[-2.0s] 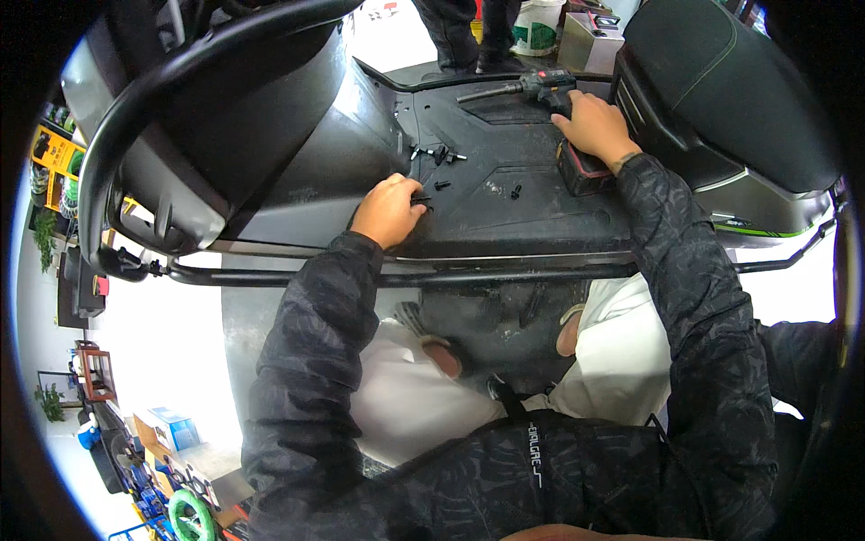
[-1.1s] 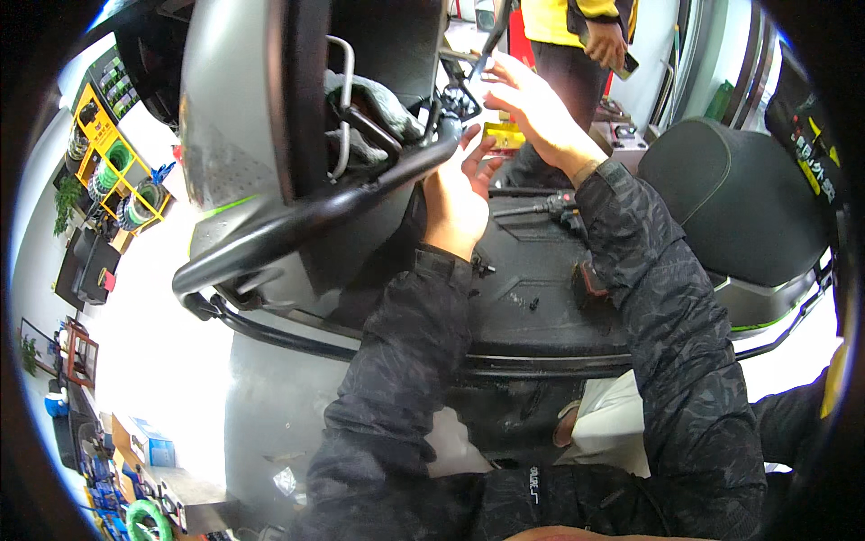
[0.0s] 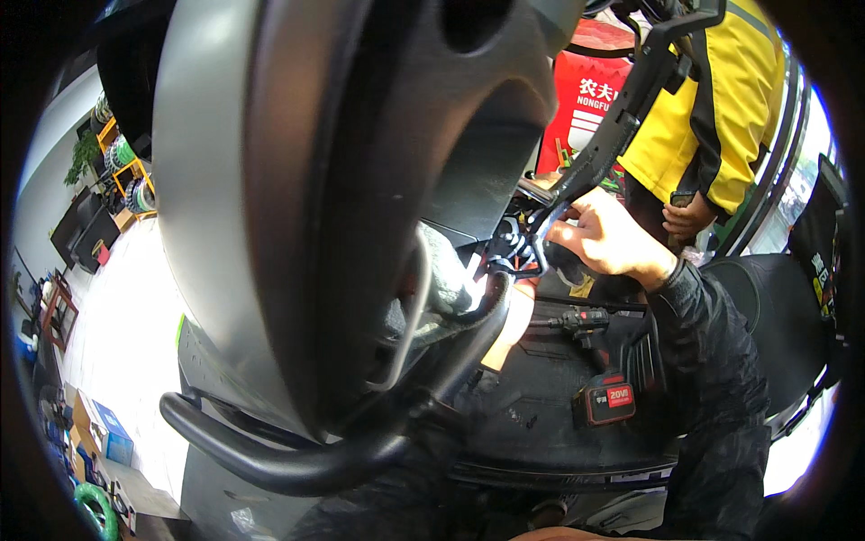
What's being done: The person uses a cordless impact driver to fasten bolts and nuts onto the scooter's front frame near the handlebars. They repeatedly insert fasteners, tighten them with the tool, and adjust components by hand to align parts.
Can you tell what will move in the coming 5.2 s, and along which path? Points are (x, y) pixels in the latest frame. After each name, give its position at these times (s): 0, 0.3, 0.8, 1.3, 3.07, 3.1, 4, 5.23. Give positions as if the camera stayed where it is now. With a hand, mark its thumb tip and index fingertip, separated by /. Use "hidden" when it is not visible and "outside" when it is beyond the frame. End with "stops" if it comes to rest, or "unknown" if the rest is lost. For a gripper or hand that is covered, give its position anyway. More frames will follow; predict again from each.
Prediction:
cordless impact driver: (596, 354) (596, 354) (596, 354) (596, 354) (615, 371) (615, 371) (597, 364) (607, 364)
left hand: (478, 254)/(505, 241) (487, 253)/(501, 238) (499, 249)/(525, 241) (475, 258)/(504, 236) (481, 254)/(505, 239) (478, 253)/(504, 238) (482, 245)/(510, 226) (475, 260)/(508, 245)
right hand: (547, 229)/(535, 209) (561, 204)/(553, 184) (550, 211)/(543, 234) (539, 222)/(542, 224) (628, 340)/(603, 357) (628, 339)/(603, 356) (610, 322)/(588, 344) (592, 337)/(592, 343)

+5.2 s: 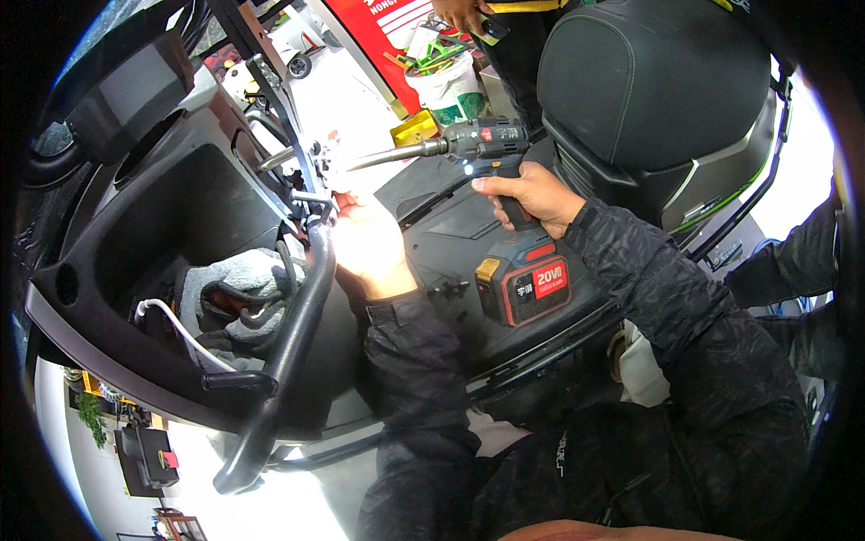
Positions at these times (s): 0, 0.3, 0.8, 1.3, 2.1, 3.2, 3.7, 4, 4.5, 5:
cordless impact driver: (511, 196) (529, 196) (564, 237) (541, 227) stops
small black clamp bracket: hidden hidden hidden hidden (470, 222) (536, 280) (538, 267) (539, 257) (543, 265) (534, 272)
left hand: (313, 223)/(323, 191) (349, 187)/(338, 181) (329, 186)/(327, 174) (322, 179)/(325, 159) (467, 242)/(473, 229) (526, 297)/(530, 284) (527, 289)/(530, 279) (533, 286)/(530, 267) (531, 285)/(528, 263) (535, 290)/(528, 273)
right hand: (476, 186)/(488, 190) (500, 193)/(520, 203) (543, 224)/(569, 208) (327, 171)/(333, 146) (504, 225)/(507, 238) (537, 252)/(540, 275) (546, 235)/(545, 253) (551, 230)/(540, 242) (554, 231)/(533, 242) (545, 255)/(527, 264)

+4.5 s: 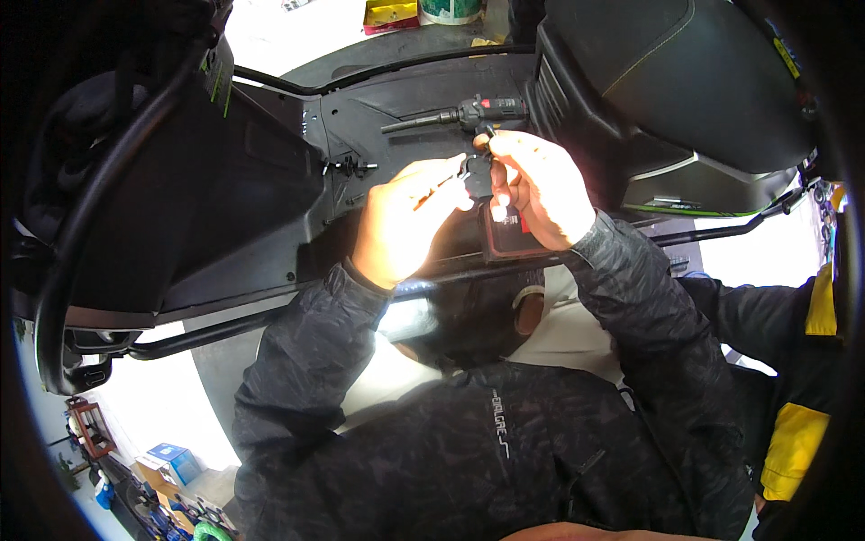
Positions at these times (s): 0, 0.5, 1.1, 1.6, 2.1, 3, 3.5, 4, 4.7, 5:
small black clamp bracket: (478, 173) (464, 177) (444, 161) (411, 157) (427, 164) (446, 204) (464, 211) (328, 183) (369, 185) (389, 186)
black flange bolt: (432, 196) (432, 196) (432, 196) (432, 196) hidden hidden hidden hidden (392, 203) (397, 196)
left hand: (455, 192)/(461, 166) (458, 199)/(456, 177) (437, 182)/(434, 172) (411, 163)/(404, 158) (433, 182)/(418, 159) (437, 204)/(441, 197) (448, 217)/(468, 220) (315, 150)/(336, 159) (351, 152)/(375, 162) (366, 158)/(397, 164)
right hand: (507, 140)/(476, 144) (485, 162)/(459, 165) (463, 165)/(456, 141) (461, 157)/(468, 141) (441, 168)/(434, 140) (452, 180)/(435, 171) (464, 187)/(443, 177) (434, 207)/(431, 183) (411, 212)/(404, 186) (414, 209)/(405, 185)

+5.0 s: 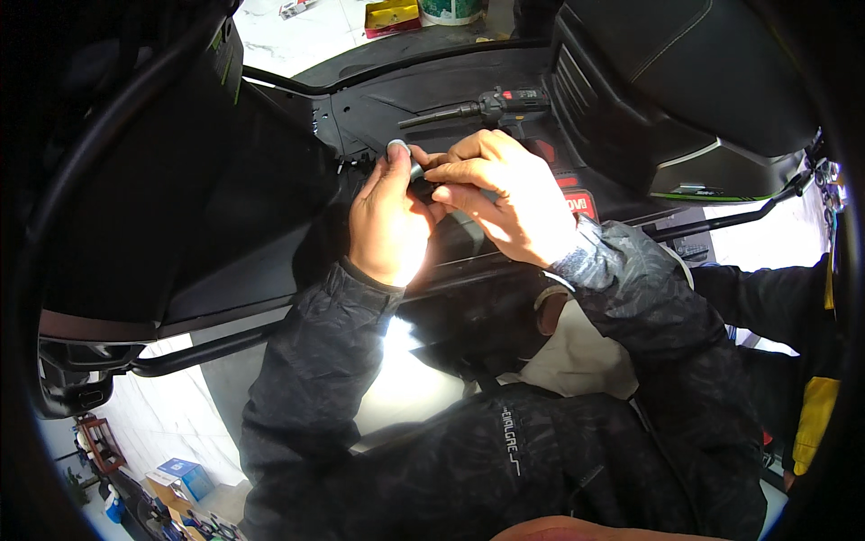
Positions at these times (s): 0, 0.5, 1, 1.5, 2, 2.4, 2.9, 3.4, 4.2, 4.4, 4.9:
small black clamp bracket: (418, 177) (424, 180) (427, 179) (425, 182) (426, 175) (425, 167) (427, 166) (400, 159) (433, 171) (439, 176) (444, 178)
black flange bolt: (428, 187) (438, 188) hidden hidden hidden hidden (465, 204) hidden hidden hidden hidden
left hand: (392, 148)/(425, 153) (400, 148)/(434, 160) (406, 152)/(435, 158) (412, 152)/(433, 159) (422, 156)/(448, 158) (447, 166)/(463, 164) (458, 193)/(464, 169) (419, 148)/(419, 158) (463, 176)/(463, 178) (468, 181)/(461, 182) (468, 190)/(450, 174)
right hand: (447, 200)/(437, 175) (456, 198)/(447, 172) (466, 216)/(451, 192) (463, 208)/(447, 192) (457, 193)/(459, 176) (460, 215)/(468, 199) (460, 216)/(467, 199) (490, 171)/(498, 159) (469, 175)/(466, 155) (469, 181)/(465, 160) (475, 185)/(466, 163)

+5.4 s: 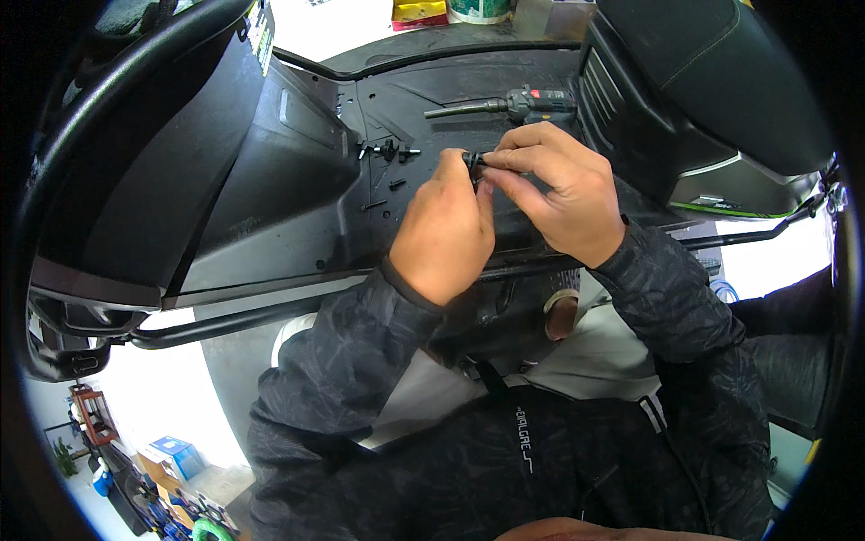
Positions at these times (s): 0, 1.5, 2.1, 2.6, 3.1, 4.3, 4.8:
cordless impact driver: (543, 114) (543, 114) (543, 114) (543, 114) (543, 114) (555, 156) (591, 162)
small black clamp bracket: (472, 169) (463, 171) (447, 174) (447, 171) (426, 187) (446, 179) (399, 139)
black flange bolt: (481, 160) (486, 158) hidden hidden hidden hidden (416, 126)
left hand: (488, 183)/(469, 170) (479, 183)/(465, 172) (465, 195)/(461, 174) (465, 192)/(460, 171) (442, 207)/(430, 174) (471, 185)/(453, 180) (427, 141)/(416, 158)
right hand: (499, 176)/(499, 157) (497, 157)/(486, 160) (495, 166)/(502, 182) (479, 169)/(494, 173) (477, 195)/(500, 194) (539, 155)/(561, 153) (574, 165)/(577, 144)

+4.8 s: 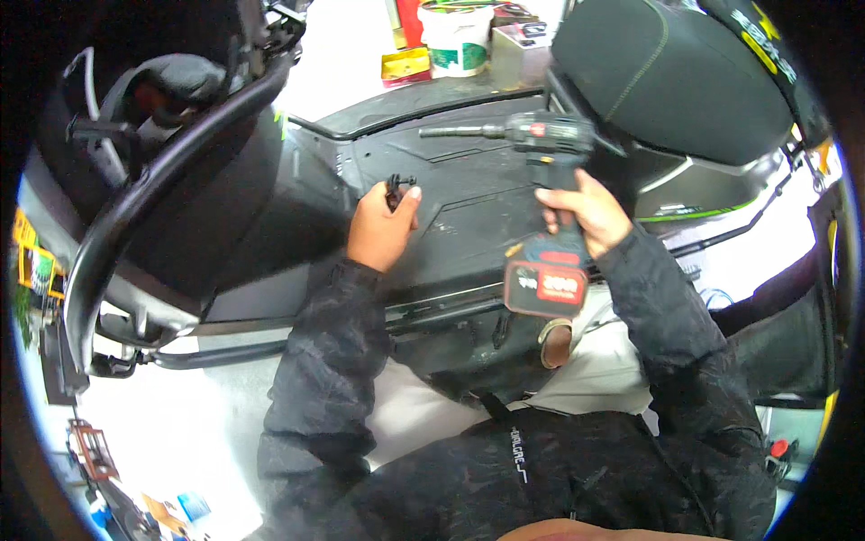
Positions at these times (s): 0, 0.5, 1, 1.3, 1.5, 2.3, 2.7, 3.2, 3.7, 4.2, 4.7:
cordless impact driver: (557, 196) (560, 263) (567, 263) (569, 260) (571, 258) (571, 261) (572, 262) (565, 265) (562, 270) (567, 267) (585, 260)
small black clamp bracket: (393, 193) (382, 183) (382, 181) (384, 179) (385, 179) (392, 178) (397, 179) (404, 180) (404, 185) (409, 184) (410, 193)
black flange bolt: hidden hidden (409, 201) hidden hidden hidden hidden hidden hidden hidden (417, 217)
black flange bolt: (407, 181) (397, 169) (396, 170) (399, 168) (401, 170) (405, 168) (405, 168) (394, 166) stops
left hand: (417, 193)/(408, 209) (404, 181)/(399, 198) (402, 177)/(400, 198) (405, 176)/(399, 198) (406, 177)/(394, 195) (410, 175)/(397, 191) (415, 178)/(400, 196) (421, 182)/(408, 195) (424, 186)/(411, 197) (427, 185)/(415, 194) (407, 178)/(424, 191)
right hand: (542, 201)/(545, 183) (541, 268)/(529, 253) (548, 268)/(537, 253) (551, 268)/(540, 252) (556, 264)/(544, 251) (558, 265)/(546, 258) (557, 265)/(546, 260) (550, 271)/(540, 261) (546, 274)/(538, 261) (551, 273)/(542, 261) (571, 260)/(557, 250)

